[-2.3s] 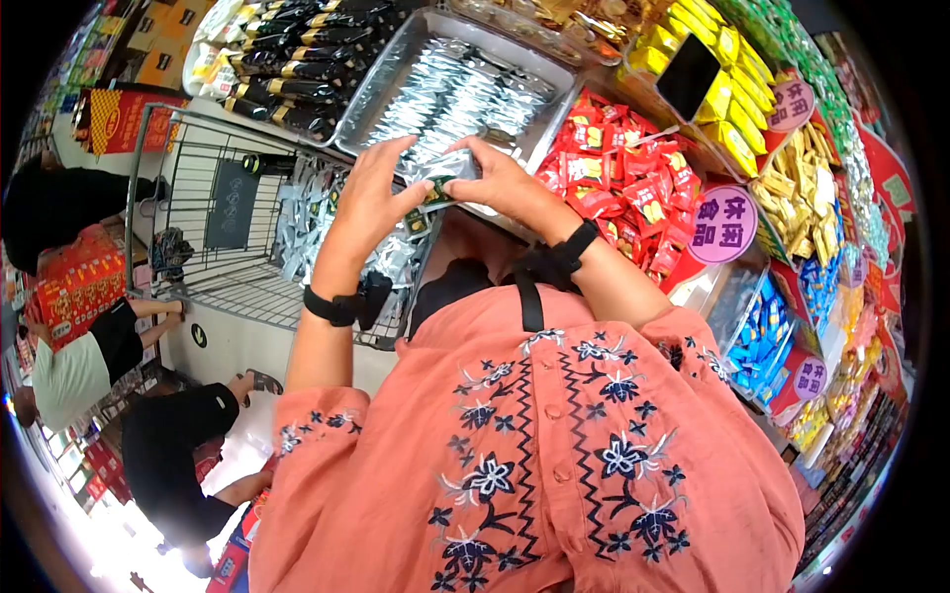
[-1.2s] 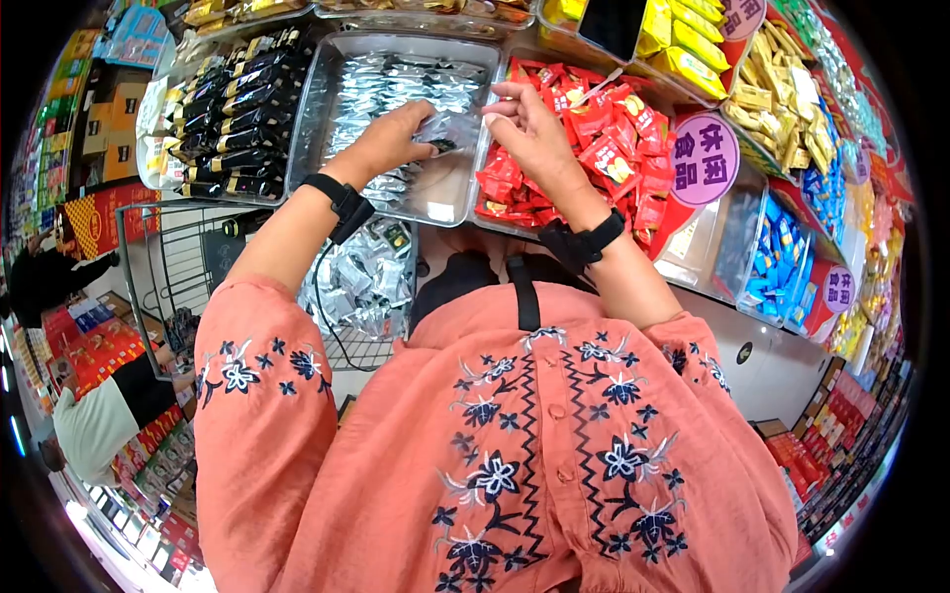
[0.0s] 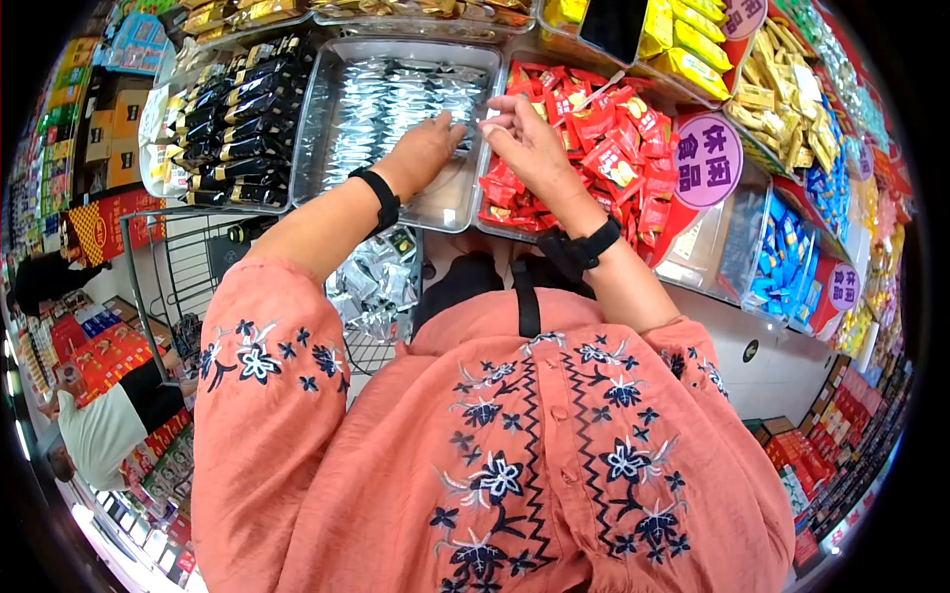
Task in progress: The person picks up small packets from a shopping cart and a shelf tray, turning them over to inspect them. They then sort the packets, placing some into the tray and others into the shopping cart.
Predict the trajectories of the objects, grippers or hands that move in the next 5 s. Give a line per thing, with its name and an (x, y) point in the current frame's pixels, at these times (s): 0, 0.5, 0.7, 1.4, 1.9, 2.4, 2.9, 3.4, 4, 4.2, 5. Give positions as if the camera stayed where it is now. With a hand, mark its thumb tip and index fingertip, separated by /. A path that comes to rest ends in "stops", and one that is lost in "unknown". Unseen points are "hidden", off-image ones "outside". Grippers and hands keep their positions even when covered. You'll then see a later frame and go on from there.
silver packet with green label: hidden hidden hidden hidden hidden (300, 264) (308, 242) (294, 276) (271, 330) (292, 324) (328, 187)
left hand: (443, 149)/(455, 134) (447, 144)/(454, 130) (445, 144)/(448, 137) (443, 145)/(444, 129) (247, 233)/(252, 227) (342, 283)/(346, 287) (342, 228)/(327, 233) (314, 258)/(323, 257) (308, 291)/(309, 274) (320, 288)/(323, 270) (352, 247)/(357, 248)
right hand: (488, 130)/(491, 108) (487, 132)/(488, 111) (491, 134)/(489, 114) (479, 132)/(474, 120) (400, 152)/(393, 146) (360, 256)/(360, 247) (359, 257)/(362, 256) (358, 255)/(359, 253) (330, 247)/(328, 241) (339, 231)/(336, 228) (359, 156)/(374, 131)

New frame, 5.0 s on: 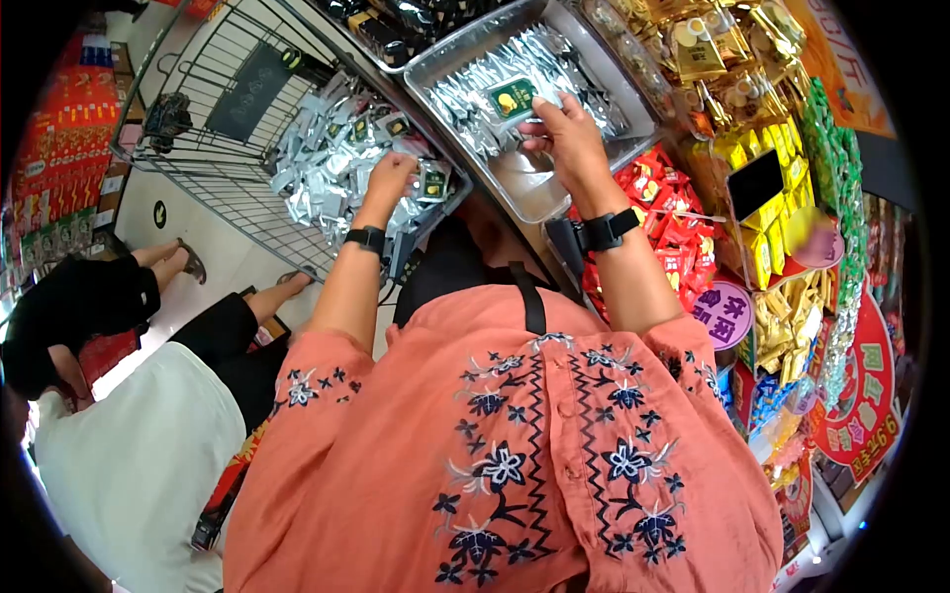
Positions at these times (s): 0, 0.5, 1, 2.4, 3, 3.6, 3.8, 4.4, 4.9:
silver packet with green label: (433, 182) (436, 184) (393, 166) (433, 152) (513, 97) (495, 102) stops
silver packet with green label: (396, 126) (396, 126) (396, 126) (396, 126) (396, 126) (396, 126) (388, 125) (370, 155) (387, 176)
left hand: (416, 157)/(414, 161) (434, 180)/(418, 182) (382, 168)/(384, 171) (417, 167)/(412, 147) (377, 162)/(374, 154) (385, 148)/(372, 135) (388, 157)/(396, 137) (349, 149)/(352, 151) (358, 151)/(370, 156)
right hand: (537, 101)/(546, 95) (530, 107)/(532, 101) (523, 110)/(522, 103) (478, 158)/(462, 146) (529, 101)/(523, 105) (510, 118)/(508, 126) (523, 104)/(517, 104) (436, 132)/(431, 123) (409, 171)/(408, 165)

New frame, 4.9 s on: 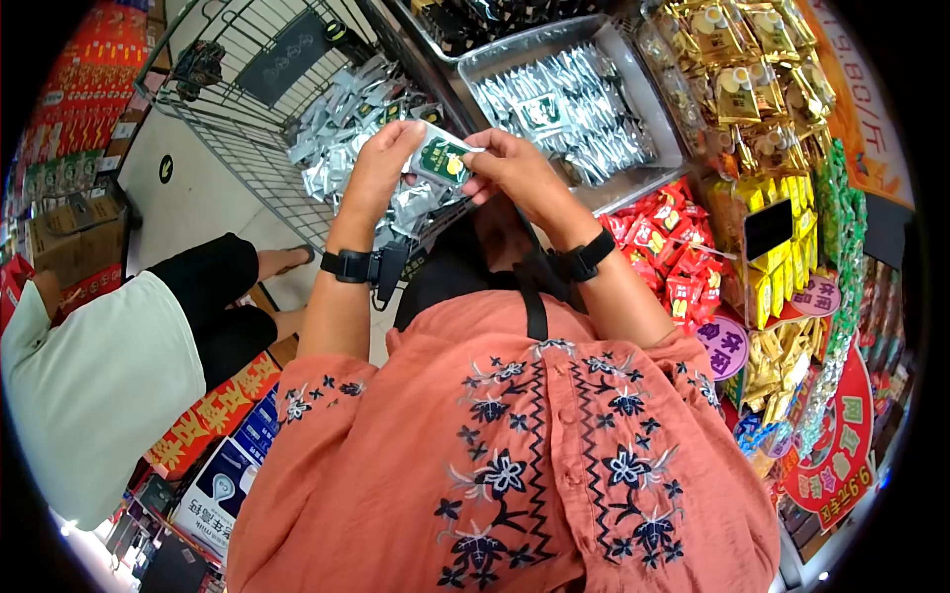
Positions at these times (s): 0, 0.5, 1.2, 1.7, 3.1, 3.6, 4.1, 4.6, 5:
silver packet with green label: (442, 157) (464, 150) (545, 106) (547, 109) (547, 109) (547, 109) (547, 109) hidden hidden
silver packet with green label: (454, 162) (454, 162) (454, 162) (452, 161) (459, 148) (472, 153) (485, 150) (538, 102) (541, 108)
left hand: (422, 127)/(428, 136) (438, 126)/(442, 131) (435, 137)/(433, 147) (446, 157)/(445, 140) (441, 160)/(447, 155) (458, 169)/(462, 163) (489, 154)/(488, 141) (552, 95)/(539, 82) (550, 99)/(534, 91)
right hand: (467, 155)/(463, 152) (478, 151)/(474, 152) (553, 115)/(552, 123) (557, 121)/(549, 135) (485, 149)/(485, 157) (511, 160)/(505, 168) (527, 164)/(522, 163) (594, 137)/(586, 133) (570, 129)/(562, 130)

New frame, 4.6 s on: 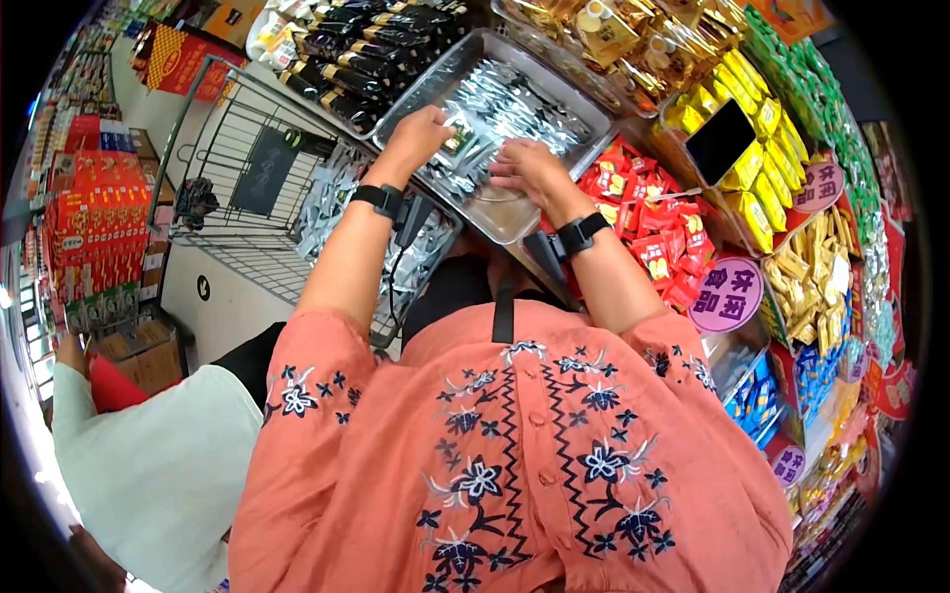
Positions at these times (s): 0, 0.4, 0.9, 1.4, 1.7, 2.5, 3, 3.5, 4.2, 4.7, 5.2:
silver packet with green label: (457, 138) (467, 139) (470, 155) (522, 174) (526, 191) (531, 195) (530, 195) hidden hidden hidden hidden
left hand: (453, 130)/(442, 123) (460, 132)/(451, 130) (477, 148)/(457, 149) (499, 188)/(506, 159) (496, 202)/(520, 181) (503, 204)/(531, 187) (504, 197)/(525, 179) (508, 189)/(514, 168) (497, 213)/(498, 211) stops
right hand: (500, 147)/(497, 147) (484, 150)/(483, 153) (484, 150)/(481, 151) (559, 128)/(558, 122) (555, 141)/(555, 134) (565, 143)/(560, 138) (563, 141)/(554, 139) (554, 145)/(546, 146) (525, 158)/(515, 154) (507, 183)/(492, 169) (513, 194)/(506, 182)

